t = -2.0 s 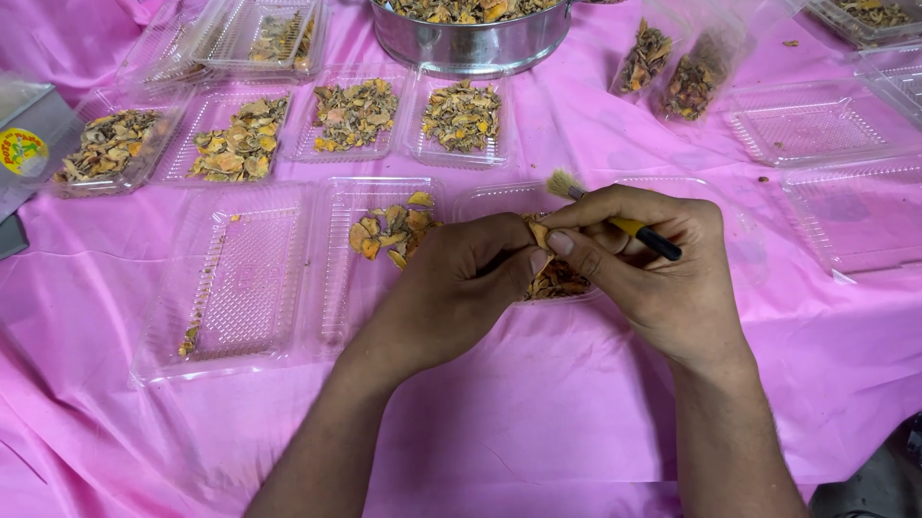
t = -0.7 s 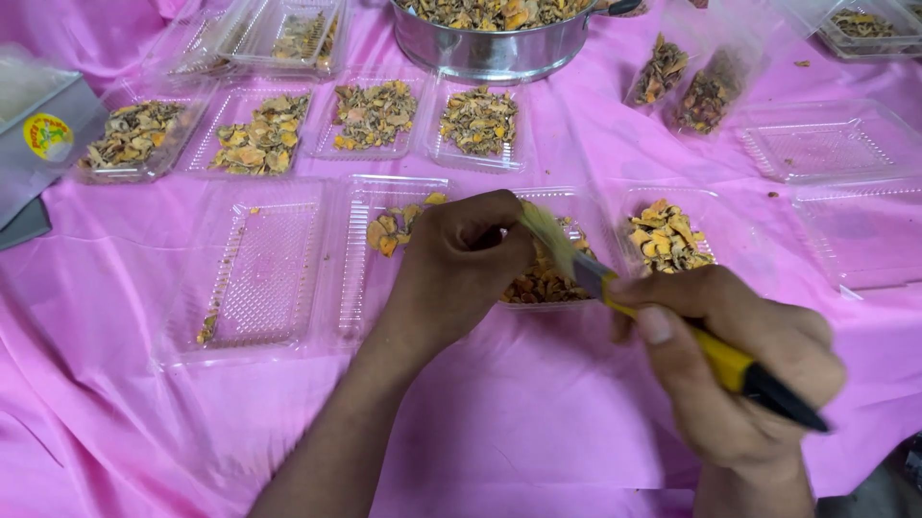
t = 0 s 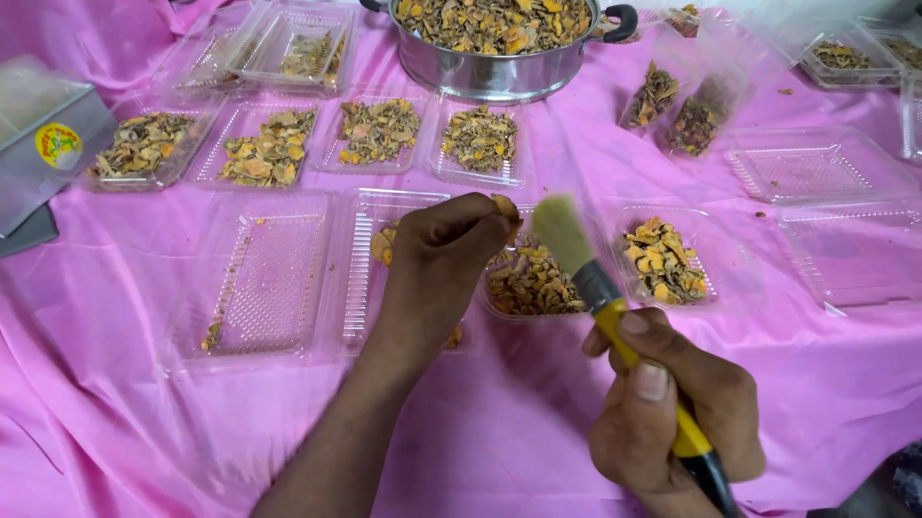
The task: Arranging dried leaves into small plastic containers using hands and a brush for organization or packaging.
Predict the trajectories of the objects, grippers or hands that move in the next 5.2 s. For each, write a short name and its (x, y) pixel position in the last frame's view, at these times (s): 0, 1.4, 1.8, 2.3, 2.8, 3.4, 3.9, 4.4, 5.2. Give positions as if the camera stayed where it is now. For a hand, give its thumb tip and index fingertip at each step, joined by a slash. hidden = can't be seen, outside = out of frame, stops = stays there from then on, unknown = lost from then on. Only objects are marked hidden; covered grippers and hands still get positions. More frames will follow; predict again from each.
yellow and black paintbrush: (622, 331) (604, 256) (633, 247) (628, 274) (625, 278) (706, 302) (645, 316) (665, 343) (729, 291)
dried yellow-orange slice: (504, 210) (555, 284) (560, 257) (578, 273) (580, 286) (556, 253) (529, 230) (538, 223) hidden
left hand: (505, 229)/(470, 259) (547, 280)/(529, 301) (553, 268)/(546, 303) (564, 299)/(553, 307) (558, 303)/(541, 311) (536, 268)/(513, 280) (514, 256)/(497, 268) (533, 241)/(509, 269) (466, 233)/(462, 244)
right hand: (659, 375)/(661, 333) (573, 283)/(568, 265) (599, 260)/(598, 251) (582, 284)/(586, 283) (587, 289)/(584, 291) (702, 292)/(702, 253) (647, 315)/(616, 297) (693, 340)/(660, 310) (763, 266)/(726, 269)

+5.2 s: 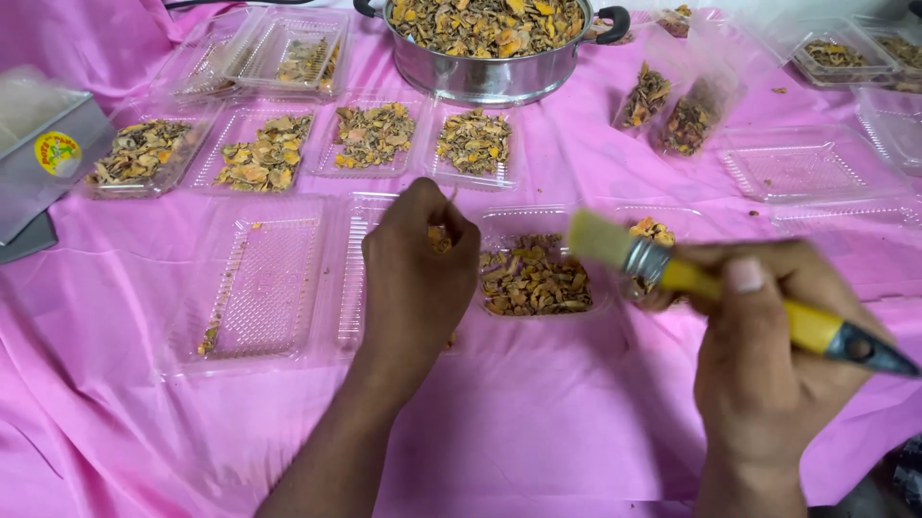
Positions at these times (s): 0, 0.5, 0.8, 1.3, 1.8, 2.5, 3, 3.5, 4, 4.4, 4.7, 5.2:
yellow and black paintbrush: (713, 288) (635, 233) (580, 235) (532, 233) (598, 237) (633, 246) (608, 291) (637, 299) (601, 233) (609, 238) (600, 246) (588, 259)
dried yellow-orange slice: hidden hidden hidden hidden (536, 242) (527, 241) (494, 216) (500, 220) (511, 233) (523, 245) (542, 248) (532, 255)
left hand: (455, 234)/(451, 245) (478, 248)/(478, 264) (488, 259)/(481, 266) (474, 268)/(484, 266) (526, 249)/(529, 259) (513, 260)/(506, 269) (500, 237)/(503, 247) (497, 235)/(496, 247) (510, 246)/(508, 253) (510, 242)/(510, 253) (526, 261)/(529, 274) (521, 285)/(518, 286)
right hand: (745, 263)/(709, 266) (617, 268)/(572, 231) (562, 288)/(524, 265) (517, 290)/(507, 282) (556, 242)/(552, 243) (597, 225)/(563, 205) (611, 280)/(570, 255) (649, 284)/(611, 254) (564, 246)/(544, 225) (560, 246)/(556, 242) (552, 254)/(553, 242) (545, 262)/(541, 252)

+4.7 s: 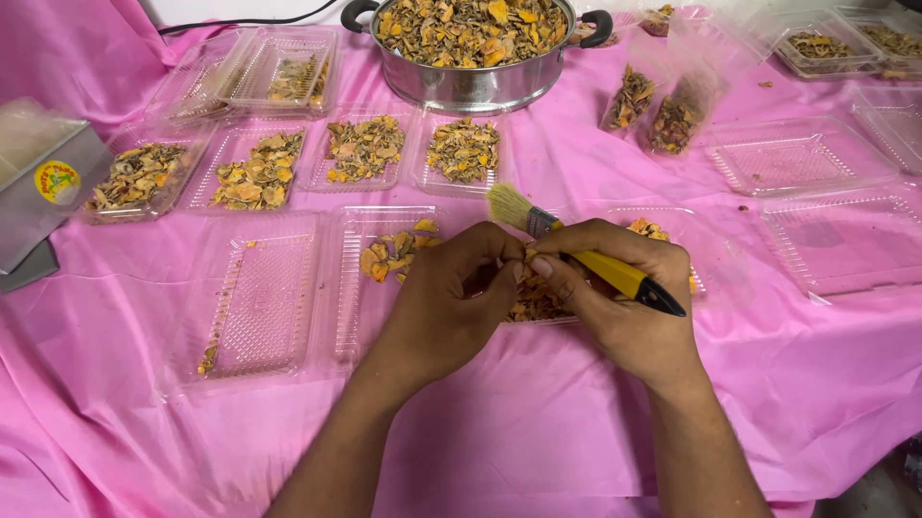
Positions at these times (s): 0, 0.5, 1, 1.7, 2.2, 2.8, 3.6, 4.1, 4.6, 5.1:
yellow and black paintbrush: (583, 252) (573, 265) (620, 305) (643, 267) (633, 252) (613, 259) (658, 282) (577, 341) (636, 305) (561, 257)
dried yellow-orange slice: (527, 256) (519, 263) (492, 243) hidden hidden hidden hidden hidden hidden hidden
dried yellow-orange slice: hidden hidden hidden hidden hidden (539, 278) (518, 260) (507, 248) (497, 236) (515, 259)
left hand: (513, 269)/(516, 282) (510, 293)/(506, 294) (494, 266)/(472, 278) (428, 238)/(417, 249) (471, 256)/(465, 271) (525, 282)/(522, 289) (502, 288)/(493, 288) (487, 249)/(497, 255) (489, 249)/(482, 271) (510, 262)/(501, 286)
right hand: (537, 262)/(537, 250) (531, 269)/(527, 260) (599, 296)/(569, 274) (610, 261)/(585, 245) (601, 304)/(573, 292) (557, 280)/(545, 273) (668, 259)/(616, 237) (580, 332)/(553, 300) (645, 278)/(609, 260) (530, 270)/(525, 253)

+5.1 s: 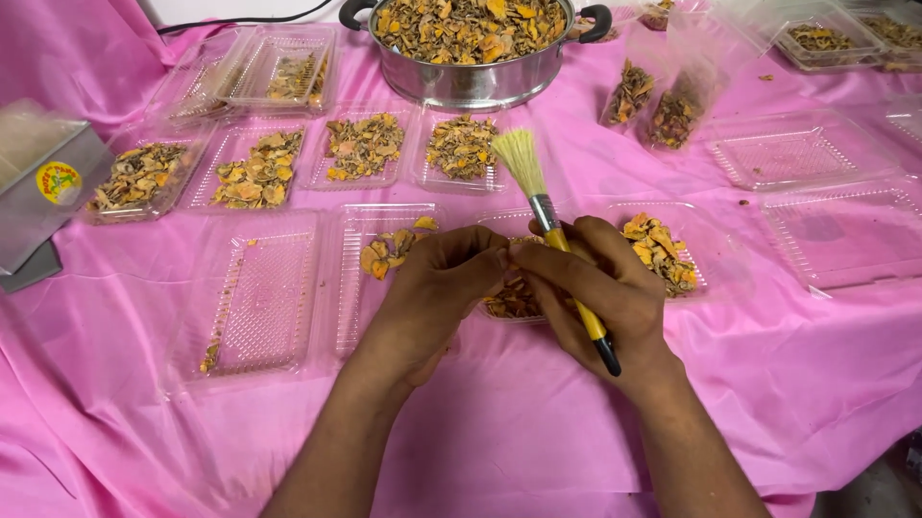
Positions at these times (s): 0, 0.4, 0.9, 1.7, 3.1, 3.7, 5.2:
yellow and black paintbrush: (559, 252) (584, 258) (597, 262) (654, 318) (568, 234) (598, 235) (599, 246)
dried yellow-orange slice: (513, 255) (520, 261) (536, 263) (501, 249) hidden hidden hidden
left hand: (508, 257)/(499, 282) (503, 259)/(502, 278) (521, 278)/(524, 281) (501, 257)/(484, 270) (497, 280)/(489, 292) (534, 233)/(528, 221) (516, 258)/(516, 273)
right hand: (529, 266)/(523, 248) (541, 261)/(539, 261) (540, 268)/(549, 264) (618, 304)/(626, 261) (566, 280)/(514, 265) (577, 281)/(569, 287) (534, 255)/(532, 260)

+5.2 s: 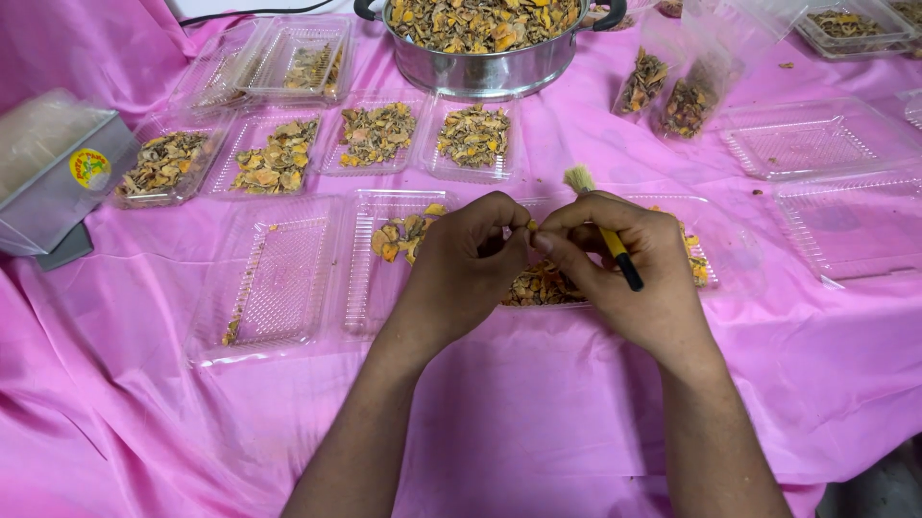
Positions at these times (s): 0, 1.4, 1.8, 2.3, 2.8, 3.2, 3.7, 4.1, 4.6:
yellow and black paintbrush: (605, 229) (633, 242) (646, 270) (600, 287) (587, 241) (585, 243) (588, 254) (585, 265) (558, 275)
dried yellow-orange slice: (532, 229) (496, 224) (502, 218) (500, 220) (516, 231) (537, 237) (539, 250) (543, 258) (528, 253)
left hand: (523, 240)/(523, 255) (485, 241)/(489, 246) (493, 228)/(488, 244) (490, 232)/(501, 249) (512, 238)/(514, 253) (529, 237)/(540, 235) (519, 266)/(529, 278) (535, 271)/(527, 297) (520, 262)/(511, 279)
right hand: (541, 237)/(539, 242) (638, 235)/(591, 184) (655, 261)/(604, 220) (587, 270)/(549, 272) (550, 248)/(534, 215) (558, 246)/(542, 233) (541, 254)/(545, 243) (560, 269)/(551, 255) (549, 283)/(532, 257)

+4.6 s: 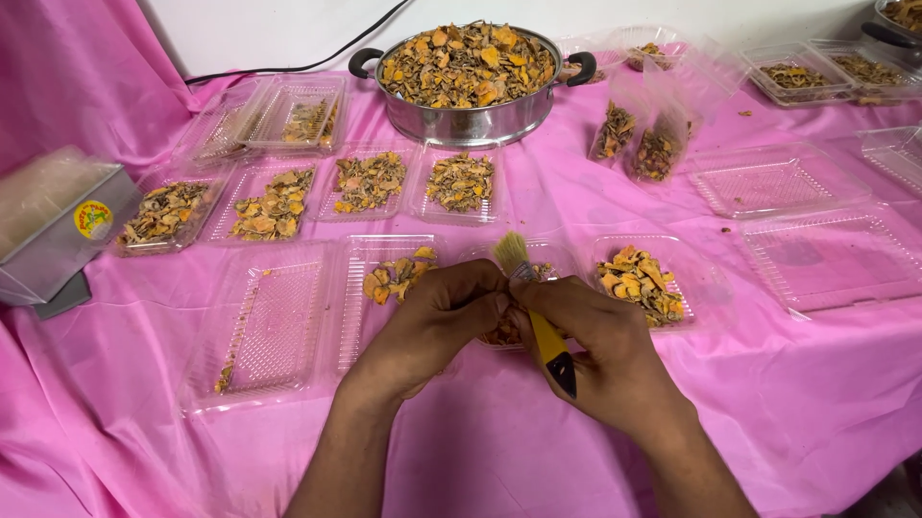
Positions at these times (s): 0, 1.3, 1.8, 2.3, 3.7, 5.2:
yellow and black paintbrush: (537, 315) (590, 269) (569, 272) (568, 272) (557, 282) (649, 232)
dried yellow-orange slice: hidden hidden hidden (515, 280) (510, 298) hidden
left hand: (502, 303)/(494, 320) (389, 304)/(408, 288) (495, 291)/(493, 298) (509, 294)/(524, 296) (508, 290)/(478, 318) (412, 280)/(415, 286)
right hand: (529, 322)/(512, 299) (564, 299)/(535, 294) (538, 293)/(522, 290) (536, 285)/(519, 277) (520, 306)/(517, 296) (636, 248)/(614, 250)

